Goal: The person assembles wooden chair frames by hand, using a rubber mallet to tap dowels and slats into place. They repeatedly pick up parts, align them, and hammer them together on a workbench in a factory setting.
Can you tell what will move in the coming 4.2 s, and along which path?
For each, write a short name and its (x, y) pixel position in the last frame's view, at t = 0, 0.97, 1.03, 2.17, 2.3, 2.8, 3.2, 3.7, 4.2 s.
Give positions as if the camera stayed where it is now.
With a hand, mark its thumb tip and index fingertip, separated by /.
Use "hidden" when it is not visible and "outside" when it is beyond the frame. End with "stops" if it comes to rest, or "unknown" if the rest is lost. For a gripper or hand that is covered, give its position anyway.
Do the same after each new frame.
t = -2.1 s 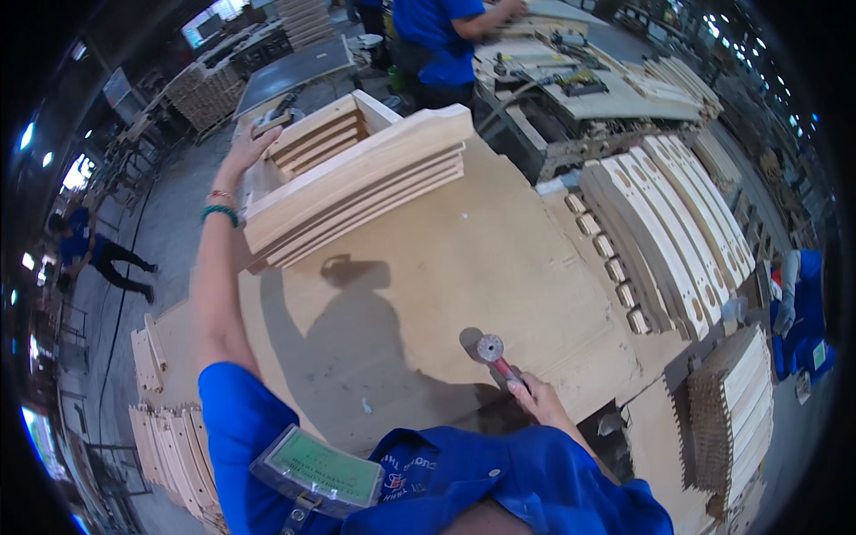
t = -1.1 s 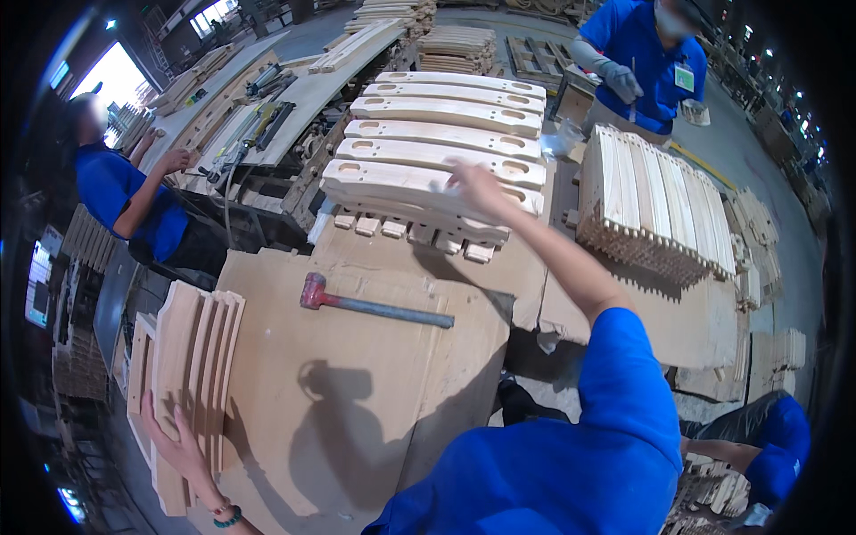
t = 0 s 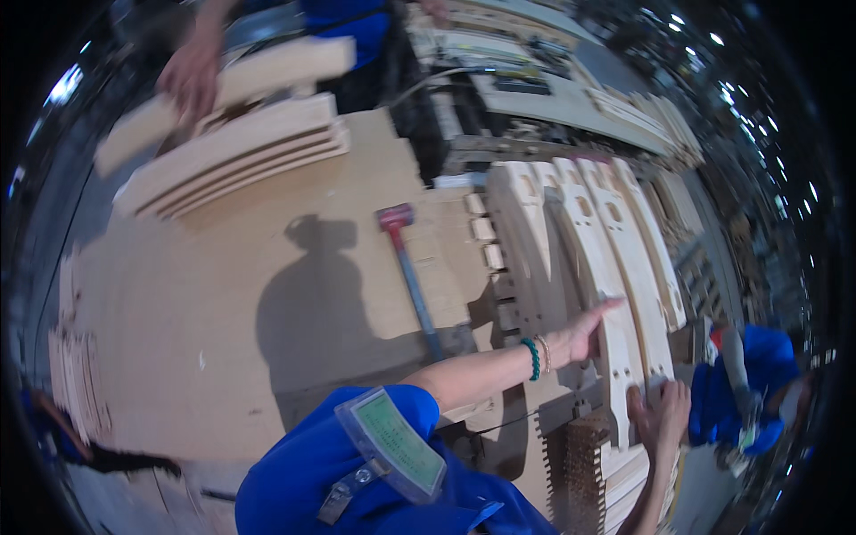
pair of curved slotted wooden rails: (618, 288) (242, 259) (264, 241) (250, 232) stops
single curved slotted wooden rail: hidden hidden hidden (515, 220) (378, 295) (280, 290) (284, 289) (283, 291) (277, 271)
left hand: (624, 301)/(635, 316) (297, 293)/(322, 281) (248, 298)/(266, 285) (214, 346)/(210, 335) (221, 333)/(204, 316) (256, 326)/(237, 273) (270, 309)/(257, 259) (266, 308)/(253, 260) (262, 292)/(249, 243)
right hand: (639, 399)/(662, 395) (352, 220)/(361, 208) (363, 206)/(372, 194) (570, 276)/(576, 249) (428, 309)/(430, 267) (409, 177)/(322, 180) (484, 255)/(510, 250) (461, 271)/(478, 261) (528, 356)/(487, 320)

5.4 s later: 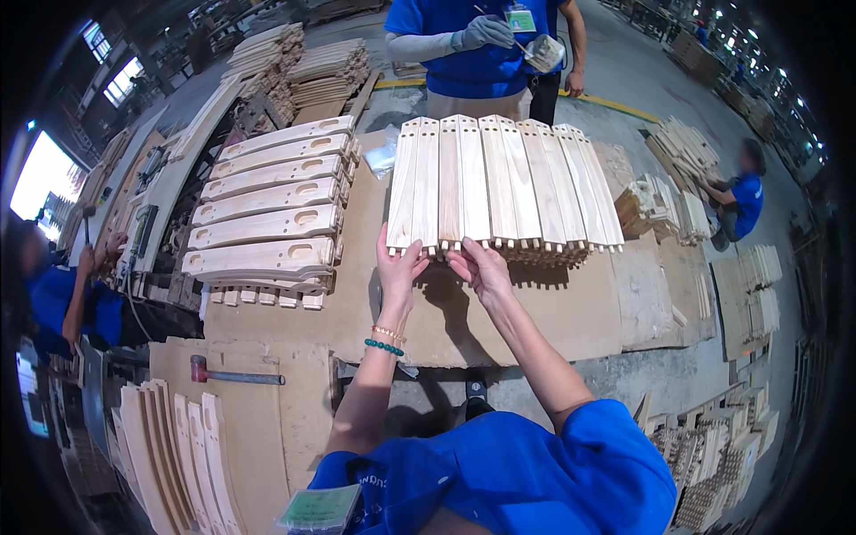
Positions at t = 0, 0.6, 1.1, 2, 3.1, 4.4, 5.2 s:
bundle of doweled wooden slats: (439, 183) (429, 202) (291, 414) outside outside hidden outside
bundle of doweled wooden slats: (532, 183) (532, 183) (532, 183) (532, 183) (532, 183) (523, 220) (298, 491)
left hand: (419, 241)/(390, 225) (418, 252)/(393, 222) (322, 466)/(275, 450) outside outside (499, 246)/(476, 226) (310, 515)/(291, 512)
right hand: (469, 240)/(464, 245) (465, 249)/(464, 248) (354, 431)/(353, 418) outside (329, 495)/(329, 494) (563, 250)/(549, 252) (324, 483)/(325, 477)

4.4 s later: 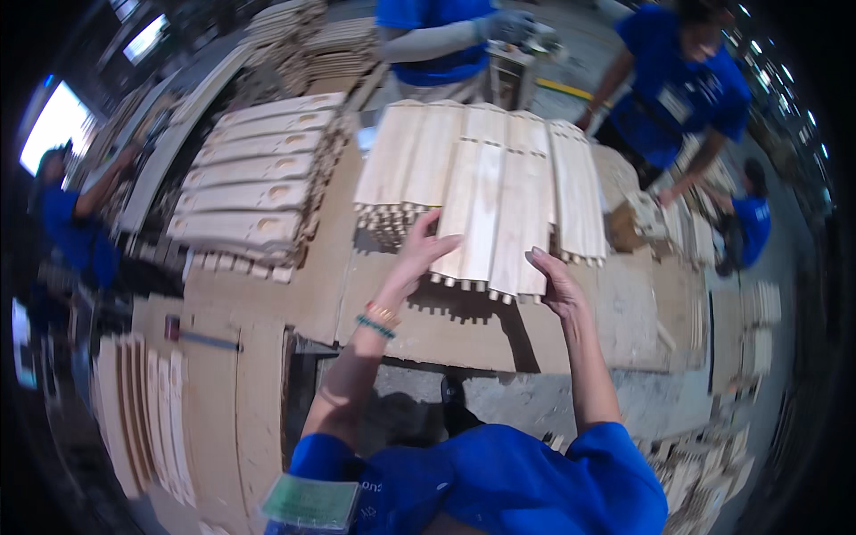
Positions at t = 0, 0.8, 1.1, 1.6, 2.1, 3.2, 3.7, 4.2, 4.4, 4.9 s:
red-headed rubber mallet: (201, 337) (201, 337) (201, 337) (201, 337) (201, 337) (201, 337) (201, 337) (193, 335) (207, 318) (177, 374)
bundle of doweled wooden slats: (495, 217) (243, 459) (233, 465) stops
small bundle of doweled wooden slats: (578, 191) (578, 191) (578, 191) (578, 191) (556, 161) (261, 528) outside outside stops
left hand: (459, 242)/(442, 218) (251, 485)/(237, 479) (244, 490)/(241, 493) (247, 529)/(241, 529) outside outside outside outside outside outside
right hand: (533, 254)/(520, 255) (266, 456)/(270, 450) (239, 453)/(273, 450) (309, 320)/(324, 306) (548, 175)/(572, 164) outside/(243, 518) outside (211, 335)/(210, 317) (221, 316)/(223, 303) (182, 363)/(188, 357)

